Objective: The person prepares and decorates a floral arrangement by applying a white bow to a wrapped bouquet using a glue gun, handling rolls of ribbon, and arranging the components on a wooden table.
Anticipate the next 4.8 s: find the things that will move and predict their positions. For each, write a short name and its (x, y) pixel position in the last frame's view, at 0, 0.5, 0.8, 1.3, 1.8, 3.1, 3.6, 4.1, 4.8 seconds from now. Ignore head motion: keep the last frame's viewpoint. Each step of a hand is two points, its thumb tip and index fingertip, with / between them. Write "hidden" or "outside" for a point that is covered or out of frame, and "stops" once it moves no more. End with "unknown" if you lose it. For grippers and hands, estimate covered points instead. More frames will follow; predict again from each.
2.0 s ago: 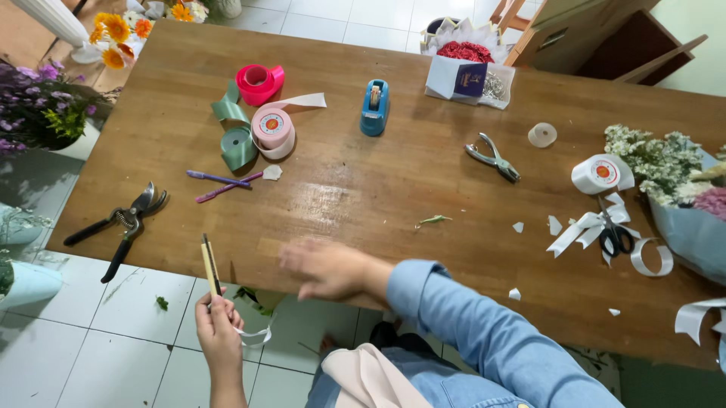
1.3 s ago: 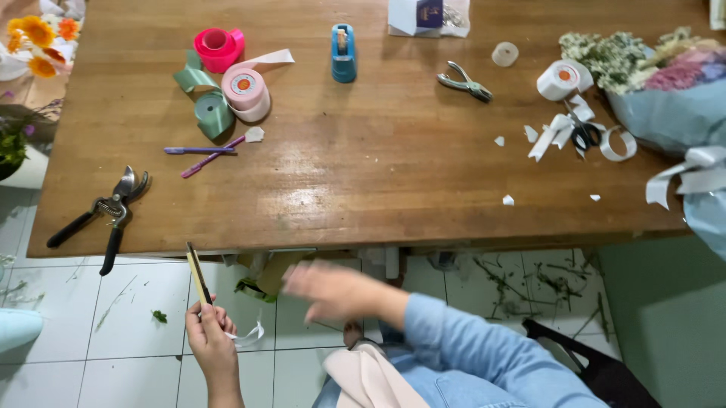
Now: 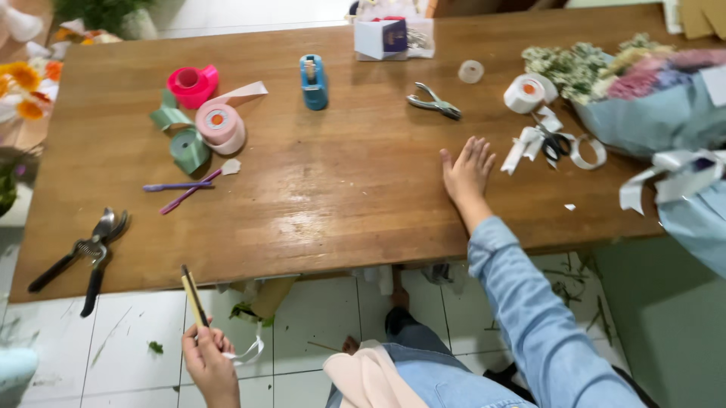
yellow utility knife: (195, 301) (147, 327) (135, 382) (123, 406) (141, 387) (268, 219) (300, 170) stops
rounded white scrap: (231, 167) (231, 167) (231, 167) (225, 191) hidden hidden hidden hidden hidden
left hand: (204, 329)/(212, 322) (162, 352)/(170, 344) (149, 404)/(159, 393) outside outside/(164, 403) (266, 249)/(263, 241) (455, 239)/(452, 215) (653, 277)/(662, 248) (695, 204)/outside
right hand: (444, 153)/(475, 139) (266, 292)/(240, 282) (251, 207)/(250, 199) (223, 216)/(223, 203) (269, 222)/(235, 211) (343, 310)/(327, 301) (539, 320)/(522, 301) outside/(685, 277) outside/(695, 205)

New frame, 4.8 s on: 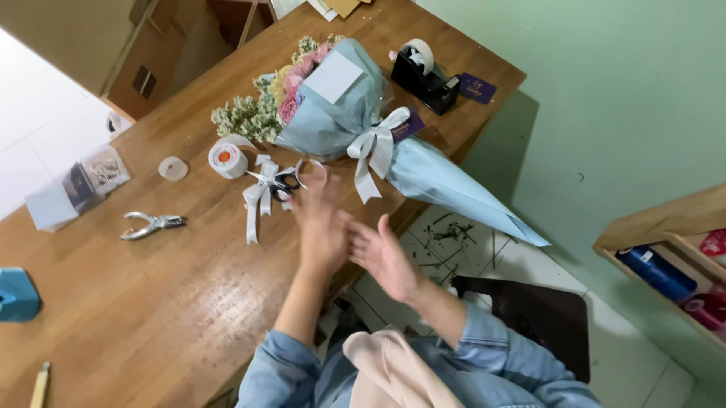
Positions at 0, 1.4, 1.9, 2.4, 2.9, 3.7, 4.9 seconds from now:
white ribbon bow: (262, 189) (275, 168) (311, 86) (463, 18) (493, 33) (461, 44) (461, 44)
black-handled scissors: (282, 184) hidden (401, 114) (440, 133) stops
purple card: (476, 88) (476, 88) (476, 88) (476, 88) (479, 84) (508, 102) (542, 132)
left hand: (343, 212)/(338, 175) (267, 180)/(265, 175) (298, 95)/(297, 99) (453, 30)/(448, 26) (483, 37)/(485, 26) (384, 64)/(378, 68) (561, 103)/(536, 99)
right hand: (390, 213)/(338, 217) (296, 183)/(290, 160) (413, 98)/(393, 91) (454, 124)/(451, 110) (500, 88)/(499, 85) (530, 95)/(531, 89) (560, 132)/(575, 106)

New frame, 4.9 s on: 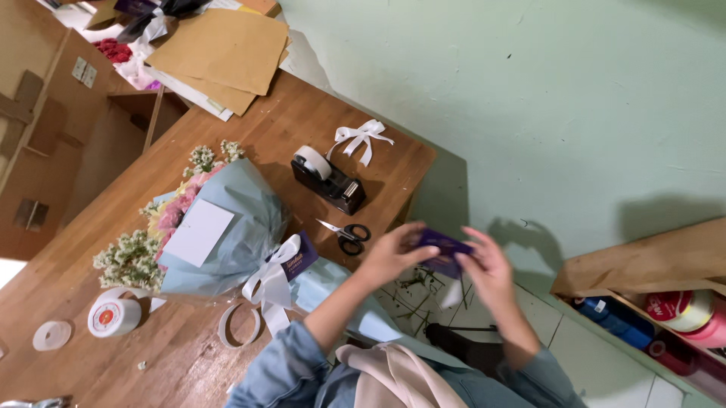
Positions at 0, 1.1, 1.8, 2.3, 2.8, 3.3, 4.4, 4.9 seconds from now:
purple card: (442, 252) (269, 294) (243, 235) (225, 295) (240, 312) stops
bouquet wrapped in light blue paper: (244, 249) (246, 240) (224, 189) (223, 182) stops
black tape dispenser: (328, 181) (328, 181) (328, 181) (325, 179) (337, 172) (298, 203) outside outside
left hand: (441, 250)/(426, 225) (239, 290)/(245, 276) (216, 229)/(223, 222) (193, 290)/(198, 273) (212, 319)/(207, 312) outside/(81, 407) outside outside
right hand: (457, 260)/(468, 229) (274, 272)/(271, 252) (233, 212)/(237, 190) (311, 201)/(334, 158) (335, 200)/(345, 178) (296, 267)/(295, 223) outside outside

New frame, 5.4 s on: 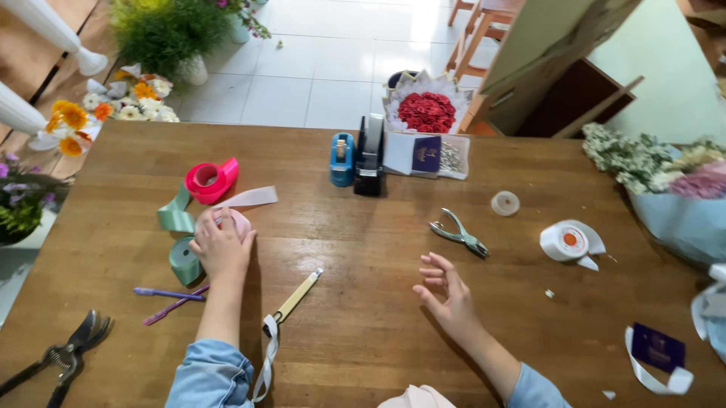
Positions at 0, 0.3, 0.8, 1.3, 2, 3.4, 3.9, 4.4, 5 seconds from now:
light pink ribbon roll: (230, 224) (254, 224) (514, 315) (637, 353) outside (594, 275) (588, 296) (528, 250) (475, 275)
curled white ribbon strip: (655, 377) (655, 377) (655, 377) (655, 377) (655, 377) (655, 377) (655, 377) (615, 210) (652, 261)
left hand: (255, 232)/(225, 211) (282, 235)/(251, 212) (560, 364)/(545, 297) (578, 359)/(576, 342) (317, 289)/(299, 302) (622, 284)/(615, 263) (647, 319)/(632, 288) (554, 257)/(548, 248) (510, 281)/(508, 270)
right hand: (417, 290)/(430, 256) (471, 323)/(481, 297) (571, 362)/(586, 312) (661, 395)/(677, 343) outside (646, 311)/(667, 271) (649, 318)/(661, 297) (654, 249)/(664, 224) (659, 278)/(665, 284)

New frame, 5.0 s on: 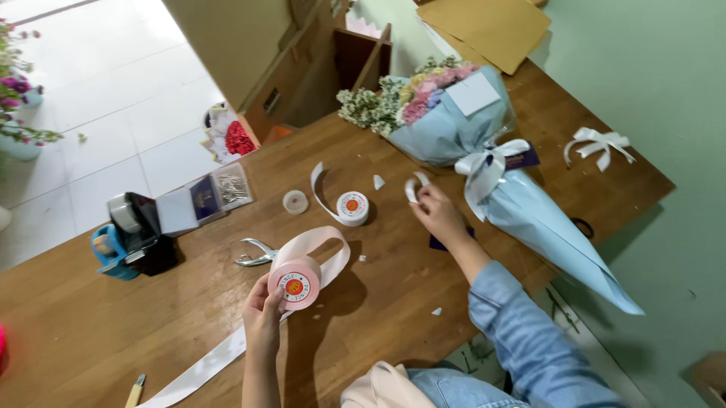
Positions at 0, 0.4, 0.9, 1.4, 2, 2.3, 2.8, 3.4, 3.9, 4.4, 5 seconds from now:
light pink ribbon roll: (295, 283) (327, 277) (364, 278) (342, 262) (360, 266) (373, 275) (370, 270) (376, 234) (385, 275) (382, 230) (368, 236)
curled white ribbon strip: (415, 187) (483, 205) (470, 242) stops
left hand: (281, 289)/(284, 276) (315, 281)/(316, 272) (360, 294)/(347, 257) (331, 277)/(319, 256) (358, 276)/(332, 233) (376, 287)/(357, 240) (362, 265)/(353, 244) (356, 250)/(362, 238) (385, 278)/(383, 239) (376, 243)/(366, 227) (385, 248)/(365, 231)
right hand: (412, 203)/(419, 204) (491, 232)/(476, 221) (380, 303)/(372, 254) (364, 283)/(368, 255) (367, 275)/(376, 247) (373, 279)/(374, 257) (379, 278)/(379, 249) (386, 258)/(404, 229) (393, 264)/(392, 245) (397, 243)/(408, 225) (391, 249)/(400, 238)

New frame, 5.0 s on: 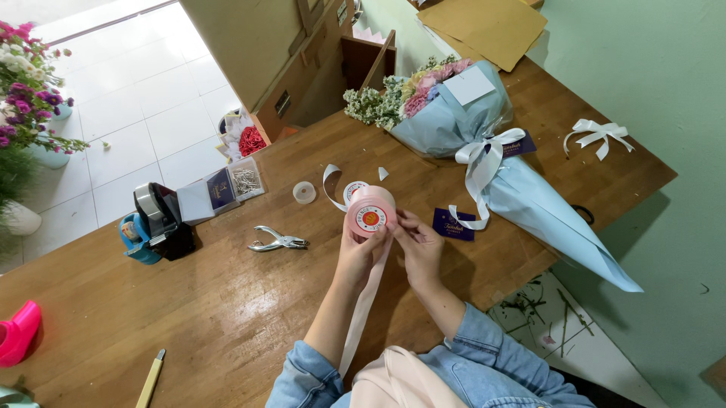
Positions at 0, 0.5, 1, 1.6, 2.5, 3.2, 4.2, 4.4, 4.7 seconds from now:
light pink ribbon roll: (371, 213) (373, 225) (385, 238) (380, 219) (385, 232) (373, 255) (366, 270) (366, 274) (381, 274)
left hand: (386, 223)/(368, 208) (370, 222)/(346, 185) (373, 241)/(372, 225) (387, 237)/(362, 220) (353, 245)/(364, 231) (357, 222)/(365, 226) (358, 247)/(379, 263) (369, 258)/(373, 259) (379, 269)/(379, 237)
right hand: (393, 226)/(401, 217) (390, 224)/(397, 216) (386, 223)/(386, 211) (375, 237)/(392, 213) (375, 257)/(391, 211) (373, 268)/(373, 229) (364, 311)/(359, 248) (359, 314)/(347, 246) (378, 308)/(385, 250)

